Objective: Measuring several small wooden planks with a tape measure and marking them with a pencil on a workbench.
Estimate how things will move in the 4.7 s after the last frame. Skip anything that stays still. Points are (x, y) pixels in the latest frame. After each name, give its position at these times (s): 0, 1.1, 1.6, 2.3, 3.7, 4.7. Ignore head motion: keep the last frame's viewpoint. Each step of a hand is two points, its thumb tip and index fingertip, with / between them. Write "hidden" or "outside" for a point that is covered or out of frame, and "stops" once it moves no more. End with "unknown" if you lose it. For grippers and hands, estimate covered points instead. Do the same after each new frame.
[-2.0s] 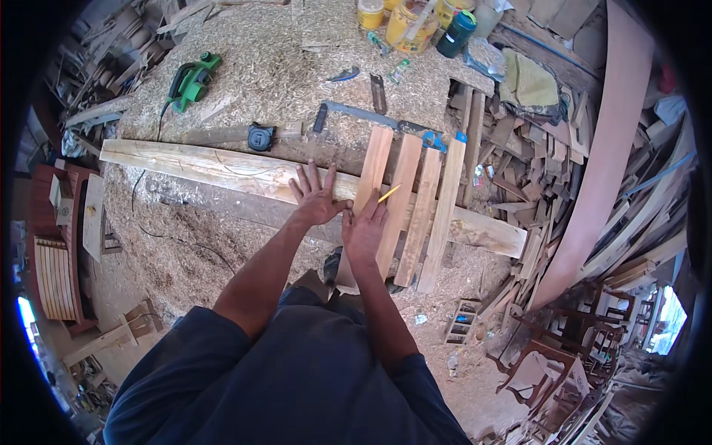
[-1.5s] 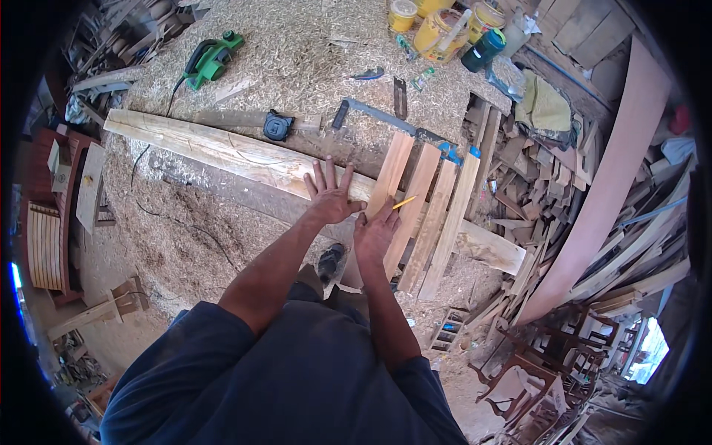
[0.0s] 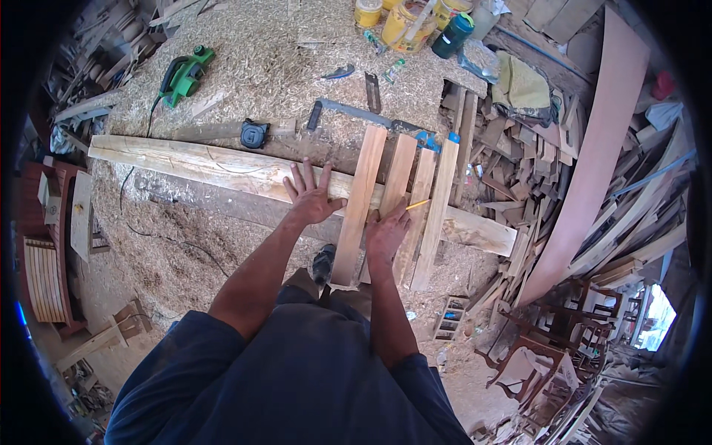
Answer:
yellow pencil: (417, 205) (429, 211) (439, 217) (459, 227) (348, 200) (380, 202)
right hand: (377, 214)/(404, 198) (392, 214)/(418, 204) (402, 219)/(428, 210) (428, 224)/(452, 219) (344, 220)/(351, 199) (375, 215)/(382, 201)

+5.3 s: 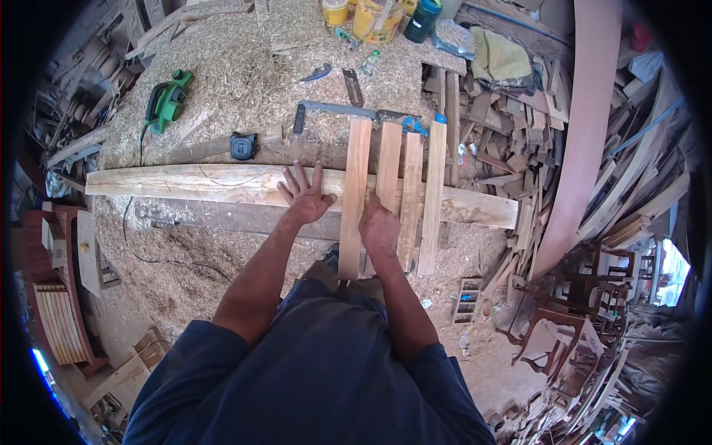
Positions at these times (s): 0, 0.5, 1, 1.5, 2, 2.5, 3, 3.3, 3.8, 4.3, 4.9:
yellow pencil: (373, 195) (403, 198) (398, 193) (401, 198) (427, 202) (424, 201) (424, 196) (427, 199) (444, 199) (444, 200) hidden
right hand: (370, 208)/(373, 193) (400, 205)/(405, 195) (398, 206)/(402, 194) (401, 208)/(402, 201) (428, 208)/(429, 199) (422, 210)/(425, 199) (426, 207)/(426, 198) (434, 210)/(434, 200) (449, 208)/(448, 200) (447, 212)/(447, 204) (622, 354)/(635, 358)

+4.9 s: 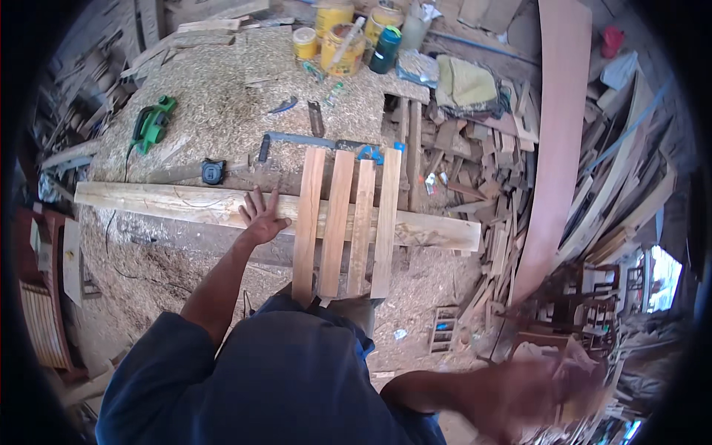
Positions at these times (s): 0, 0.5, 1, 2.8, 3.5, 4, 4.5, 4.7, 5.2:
left hand: (290, 221)/(274, 187) (267, 250)/(247, 230) (300, 343)/(292, 336) outside outside outside unknown

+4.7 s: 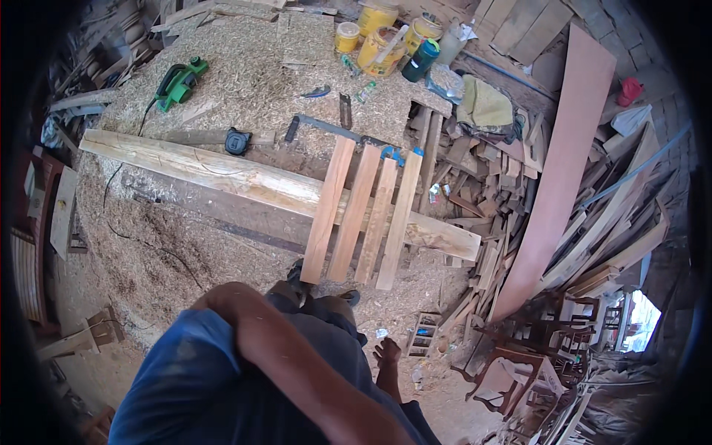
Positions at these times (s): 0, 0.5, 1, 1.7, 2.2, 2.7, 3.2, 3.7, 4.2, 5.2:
left hand: outside outside outside outside outside outside outside outside (409, 334)/(411, 329) (339, 252)/(333, 245)
right hand: (386, 337)/(384, 336) (378, 345)/(377, 343) (388, 343)/(387, 342) (370, 346)/(370, 345) (381, 345)/(378, 344) (380, 331)/(379, 331) (383, 334)/(379, 332) (392, 337)/(390, 336) (398, 349)/(398, 351) (398, 345)/(396, 347)

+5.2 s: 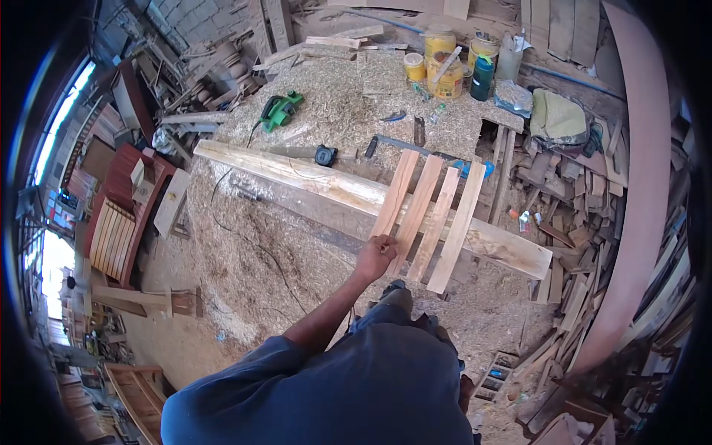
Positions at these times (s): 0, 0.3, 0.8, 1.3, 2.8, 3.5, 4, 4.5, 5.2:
yellow pencil: hidden hidden hidden hidden hidden hidden hidden (224, 201) (279, 183)
left hand: (397, 251)/(394, 245) (386, 225)/(386, 204) (387, 223)/(389, 197) (391, 227)/(392, 201) (274, 162)/(263, 158) (382, 255)/(382, 246) (354, 203)/(352, 206) (349, 165)/(350, 165) (353, 195)/(340, 179)
right hand: (458, 376)/(455, 378) (453, 379)/(450, 376) (433, 386)/(435, 381) (448, 359)/(450, 357) (442, 359)/(441, 364) (436, 361)/(434, 361) (425, 346)/(422, 346) (232, 219)/(233, 211) (258, 202)/(261, 195)

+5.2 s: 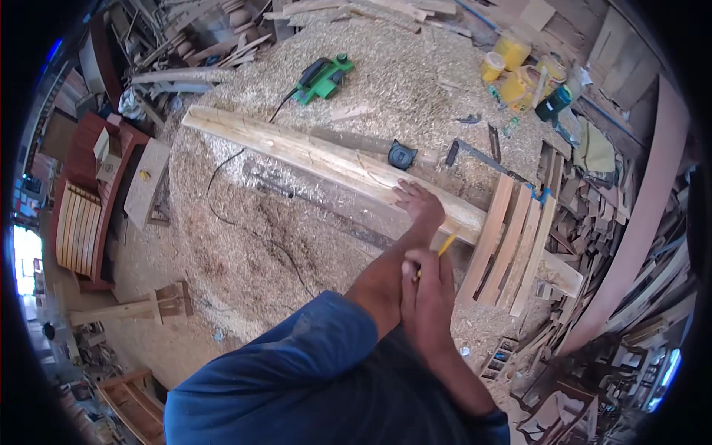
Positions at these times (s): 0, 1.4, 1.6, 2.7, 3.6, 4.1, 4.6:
yellow pencil: (447, 244) (422, 257) (385, 288) (368, 281) hidden hidden hidden
right hand: (405, 266)/(409, 255) (387, 293)/(391, 286) (375, 318)/(376, 310) (364, 308)/(367, 300) unknown

